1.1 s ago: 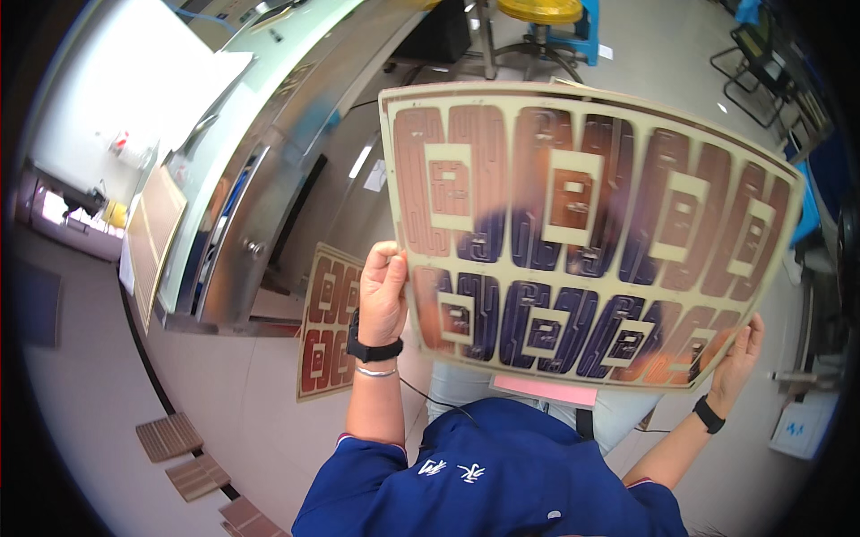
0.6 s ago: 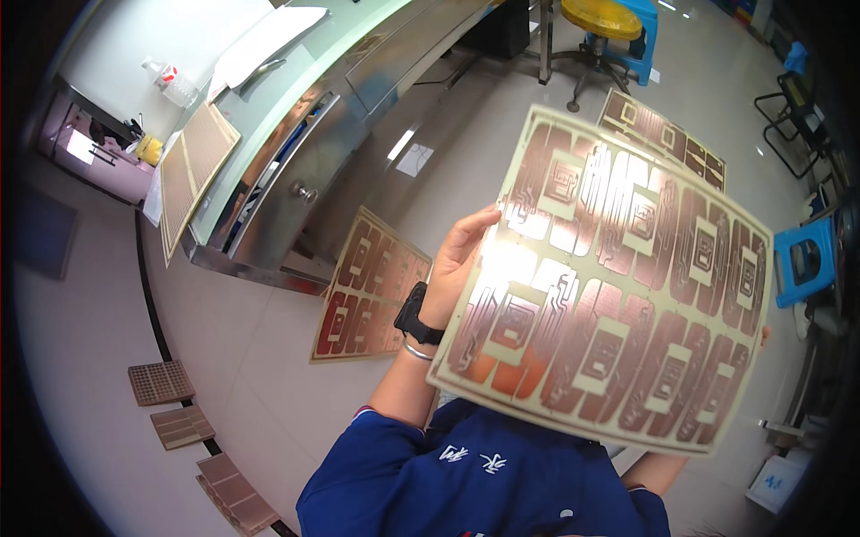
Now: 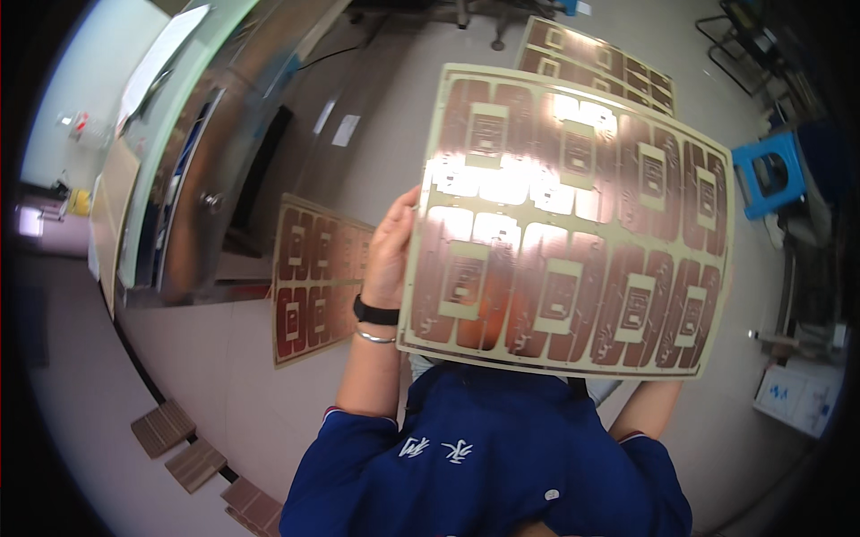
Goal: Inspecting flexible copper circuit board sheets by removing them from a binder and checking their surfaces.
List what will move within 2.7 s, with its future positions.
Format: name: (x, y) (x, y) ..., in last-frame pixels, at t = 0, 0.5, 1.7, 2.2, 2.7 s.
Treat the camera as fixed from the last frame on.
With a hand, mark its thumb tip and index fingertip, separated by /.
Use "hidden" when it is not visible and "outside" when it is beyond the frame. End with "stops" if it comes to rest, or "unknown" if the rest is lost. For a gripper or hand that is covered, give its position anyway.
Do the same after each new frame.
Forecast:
copper-patterned circuit board sheet: (580, 226) (596, 238) (595, 229) (585, 240) (594, 222)
left hand: (409, 210)/(423, 186) (411, 220)/(420, 198) (411, 215)/(413, 198) (392, 214)/(380, 196) (393, 216)/(402, 191)
right hand: (720, 270)/(707, 247) (731, 265)/(716, 241) (749, 264)/(731, 237) (763, 249)/(761, 224) (746, 248)/(726, 222)

